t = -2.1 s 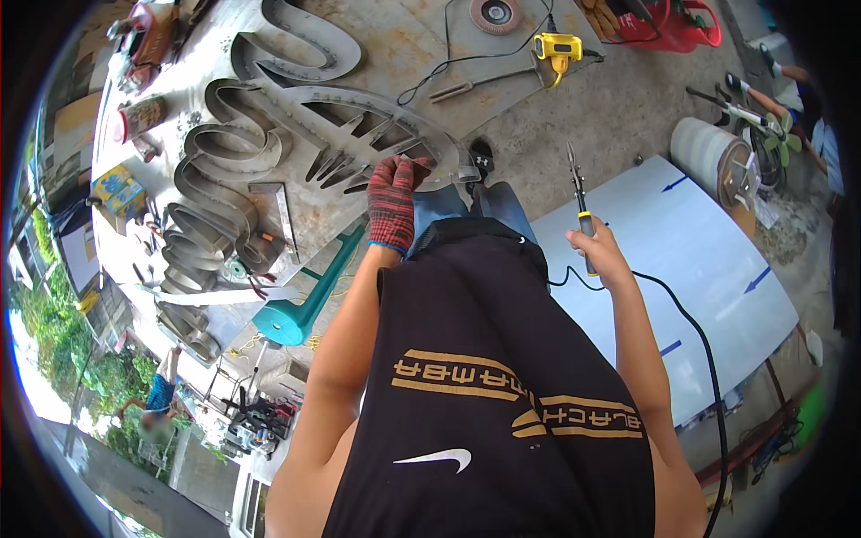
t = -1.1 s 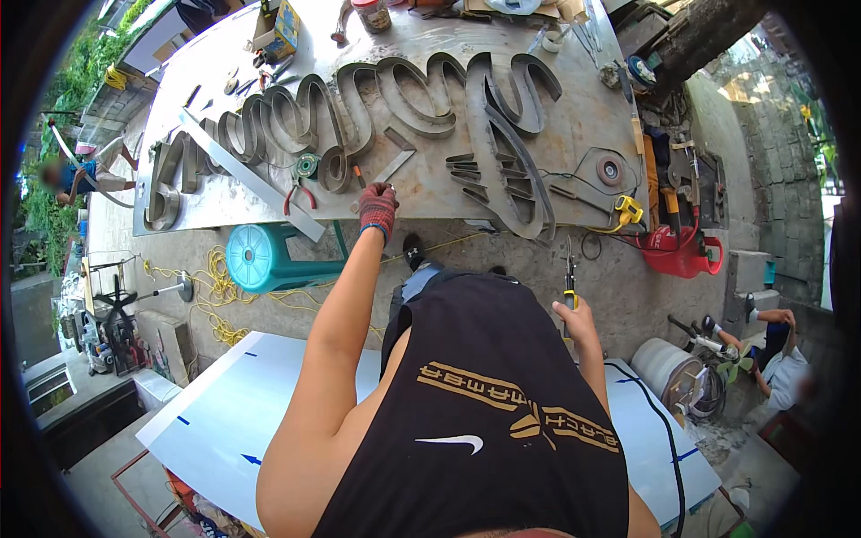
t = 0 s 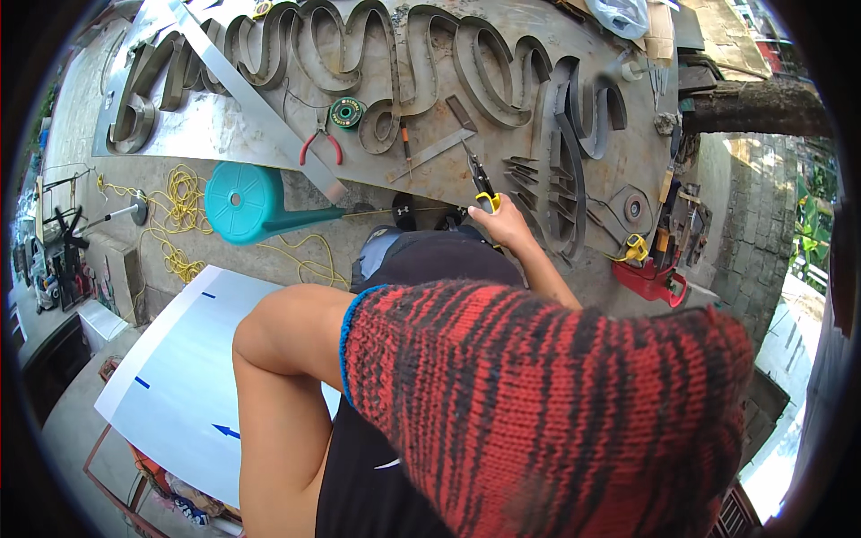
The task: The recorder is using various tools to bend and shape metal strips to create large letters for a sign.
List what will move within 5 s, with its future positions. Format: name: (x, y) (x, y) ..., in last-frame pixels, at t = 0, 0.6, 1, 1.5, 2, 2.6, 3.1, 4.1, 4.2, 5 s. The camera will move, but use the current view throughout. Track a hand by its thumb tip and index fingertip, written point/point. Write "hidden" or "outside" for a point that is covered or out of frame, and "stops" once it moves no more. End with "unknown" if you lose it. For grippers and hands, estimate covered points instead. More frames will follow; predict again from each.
yellow-handled tin snips: (483, 186) (478, 187) (476, 181) (458, 160) (462, 164) (468, 171) stops
red-handled pliers: (321, 139) (321, 139) (321, 139) (325, 135) (300, 140) (593, 279) (580, 304) (579, 276) stops
curved metal strip: (576, 182) (576, 182) (576, 182) (576, 182) (576, 182) (576, 182) (576, 182) (581, 231) stops
left hand: (632, 371)/(676, 354) (540, 303)/(556, 272) (344, 167)/(329, 161) (345, 157)/(332, 156) (291, 144)/(297, 153) (568, 315)/(575, 296) (546, 290)/(537, 284) (559, 271)/(554, 260) stops
right hand: (472, 209)/(495, 202) (468, 210)/(494, 201) (464, 204)/(496, 195) (448, 185)/(485, 169) (447, 180)/(486, 166) (581, 283)/(574, 256) (581, 297)/(567, 294) (579, 267)/(567, 287) stops

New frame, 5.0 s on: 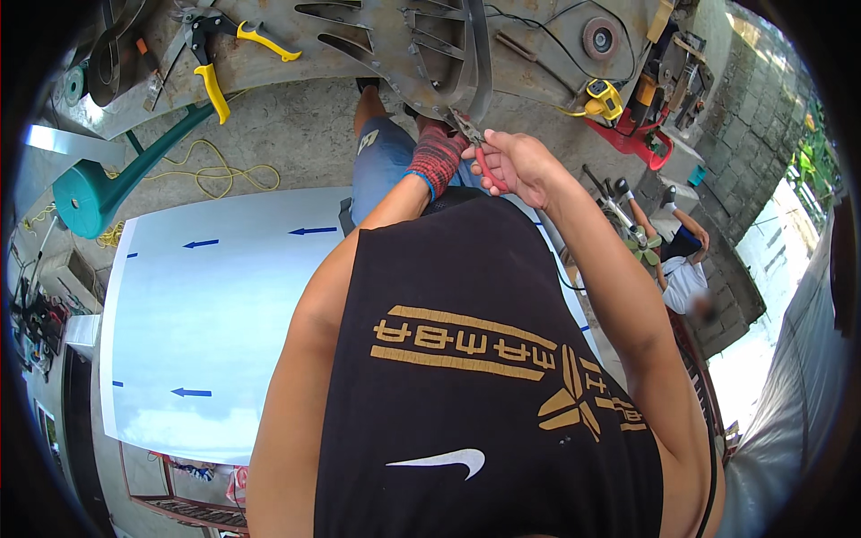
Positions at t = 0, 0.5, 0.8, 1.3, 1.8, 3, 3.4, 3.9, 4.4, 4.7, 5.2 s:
red-handled pliers: (479, 151) (477, 150) (476, 151) (479, 143) (473, 136) (460, 135) (463, 131) (460, 143) (466, 152) (467, 153) (460, 142)
curved metal strip: (482, 70) (483, 67) (483, 65) (485, 61) (485, 53) (489, 48) (488, 49) (490, 52) (490, 60) (492, 62) (485, 58)
left hand: (466, 134)/(459, 117) (463, 134)/(462, 121) (462, 134)/(464, 120) (475, 133)/(464, 119) (479, 134)/(459, 119) (481, 154)/(471, 135) (488, 150)/(473, 134) (486, 148)/(473, 132) (482, 148)/(472, 133) stops
right hand: (489, 132)/(468, 157) (487, 129)/(465, 156) (488, 128)/(466, 156) (490, 124)/(468, 151) (481, 110)/(474, 142) (479, 116)/(463, 143) (484, 114)/(466, 141) (485, 126)/(468, 157) (489, 135)/(473, 164) (485, 140)/(473, 166) (484, 120)/(467, 153)

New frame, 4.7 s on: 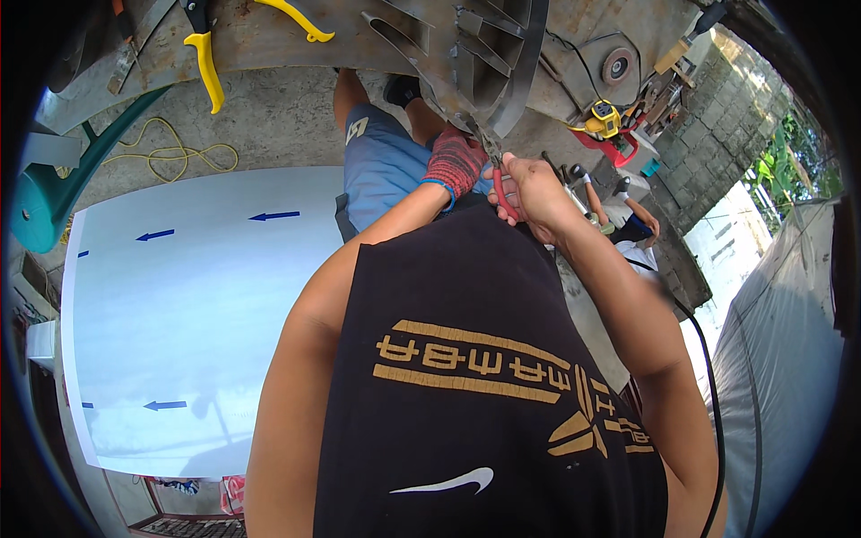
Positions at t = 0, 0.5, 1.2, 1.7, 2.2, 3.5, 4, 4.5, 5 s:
red-handled pliers: (498, 172) (496, 162) (491, 155) (488, 154) (492, 151) (501, 174) stops
left hand: (476, 143)/(469, 134) (483, 150)/(466, 136) (480, 155)/(473, 136) (484, 161)/(479, 138) (481, 161)/(474, 150) (485, 153)/(475, 140) (483, 152)/(473, 143) (484, 151)/(473, 143) (491, 145)/(476, 140)
right hand: (506, 154)/(488, 177) (512, 137)/(486, 165) (499, 130)/(481, 159) (499, 132)/(478, 159) (501, 133)/(479, 154) (515, 156)/(489, 179) (514, 158)/(489, 180) (512, 160)/(486, 181) (507, 162)/(487, 184)

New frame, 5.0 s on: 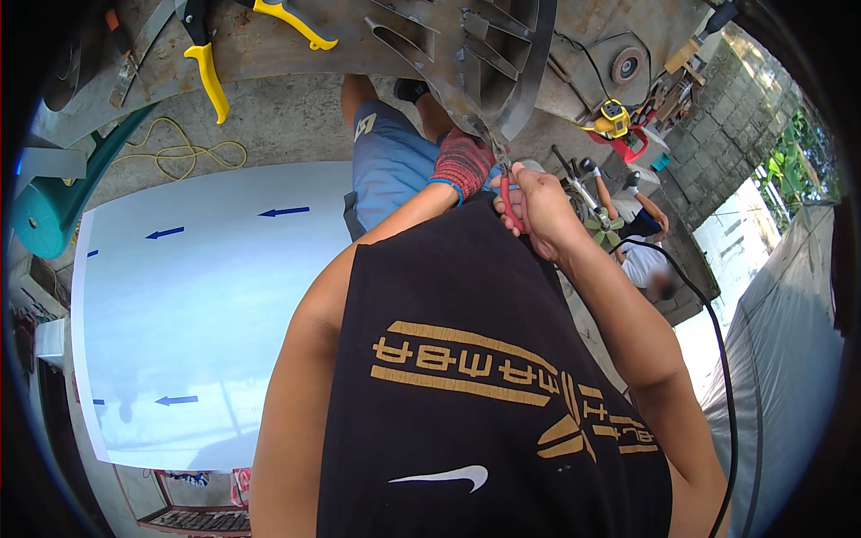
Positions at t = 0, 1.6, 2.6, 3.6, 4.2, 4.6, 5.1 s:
red-handled pliers: (506, 182) (502, 180) (511, 174) (594, 185) (578, 172) (587, 137) (588, 78)
curved metal strip: (533, 78) (532, 79) (533, 72) (527, 56) (517, 17) (506, 10) (533, 28)
left hand: (499, 144)/(484, 139) (496, 147)/(482, 138) (486, 141)/(474, 132) (473, 131)/(440, 109) (479, 96)/(473, 86) (482, 94)/(465, 84) (455, 147)/(428, 150)
right hand: (515, 164)/(495, 186) (517, 162)/(490, 182) (523, 156)/(497, 179) (590, 196)/(579, 180) (573, 190)/(576, 165) (580, 153)/(585, 127) (580, 96)/(602, 71)

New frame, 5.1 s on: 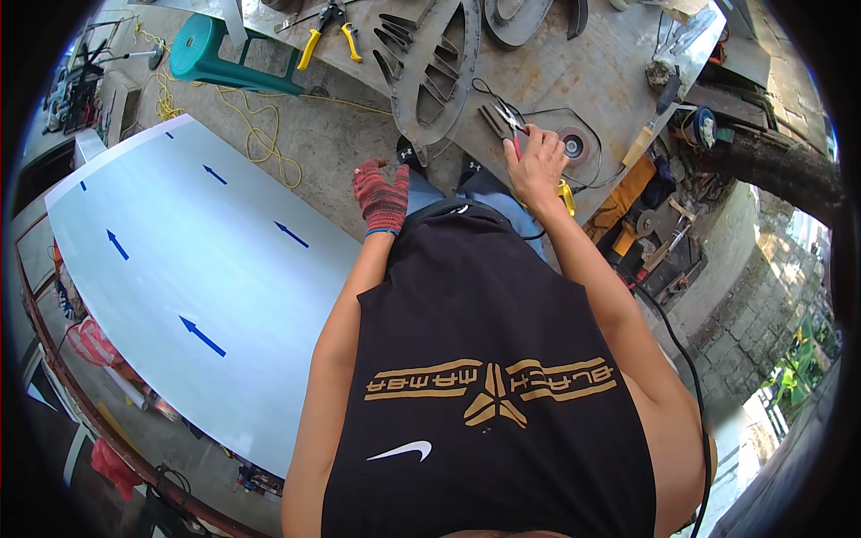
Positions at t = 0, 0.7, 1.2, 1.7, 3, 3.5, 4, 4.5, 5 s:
red-handled pliers: (515, 130) (312, 99) (324, 34) hidden hidden hidden hidden (308, 26) (308, 26)
curved metal strip: (465, 78) (467, 74) (472, 91) (472, 77) (477, 97) (477, 92) (468, 95) (456, 104) (451, 100)
left hand: (403, 169)/(383, 159) (309, 97)/(315, 100) (316, 24)/(313, 26) (403, 156)/(382, 136) (441, 168)/(416, 143) (444, 167)/(422, 143) (431, 159)/(416, 143) (431, 146)/(431, 141) (434, 143)/(430, 135)
right hand: (507, 145)/(529, 127) (466, 155)/(461, 129) (469, 167)/(466, 147) (448, 154)/(440, 140) (442, 151)/(446, 146) (439, 148)/(442, 145) (465, 142)/(455, 131) (516, 146)/(513, 140) (519, 173)/(517, 166)

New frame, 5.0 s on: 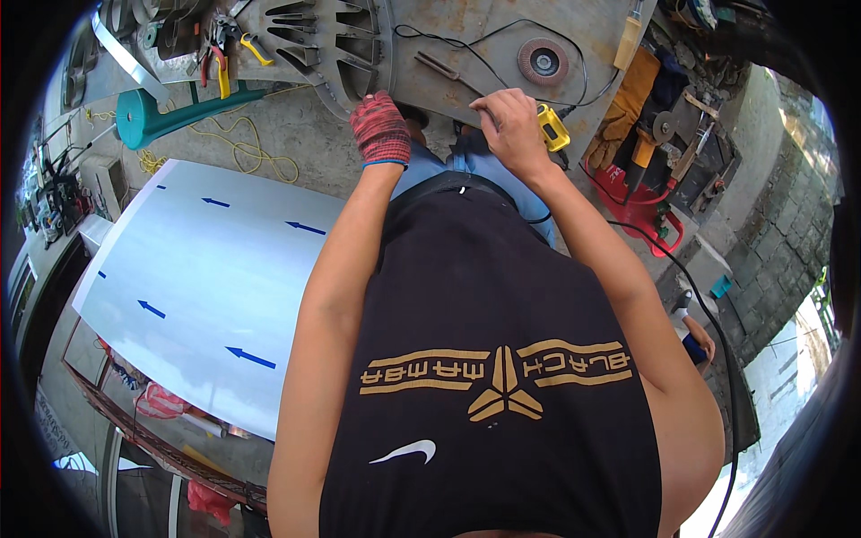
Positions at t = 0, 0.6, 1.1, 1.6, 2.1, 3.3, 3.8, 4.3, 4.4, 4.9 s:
thin black cable: (464, 44) (464, 44) (457, 41) (487, 4) (494, 14) stops
right hand: (485, 113)/(480, 107) (461, 119)/(455, 113) (464, 43)/(464, 30) (493, 10)/(505, 2) (425, 115)/(428, 106) (438, 126)/(441, 121) (451, 42)/(452, 32) (448, 42)/(452, 34) (444, 43)/(450, 31) (406, 94)/(414, 94)

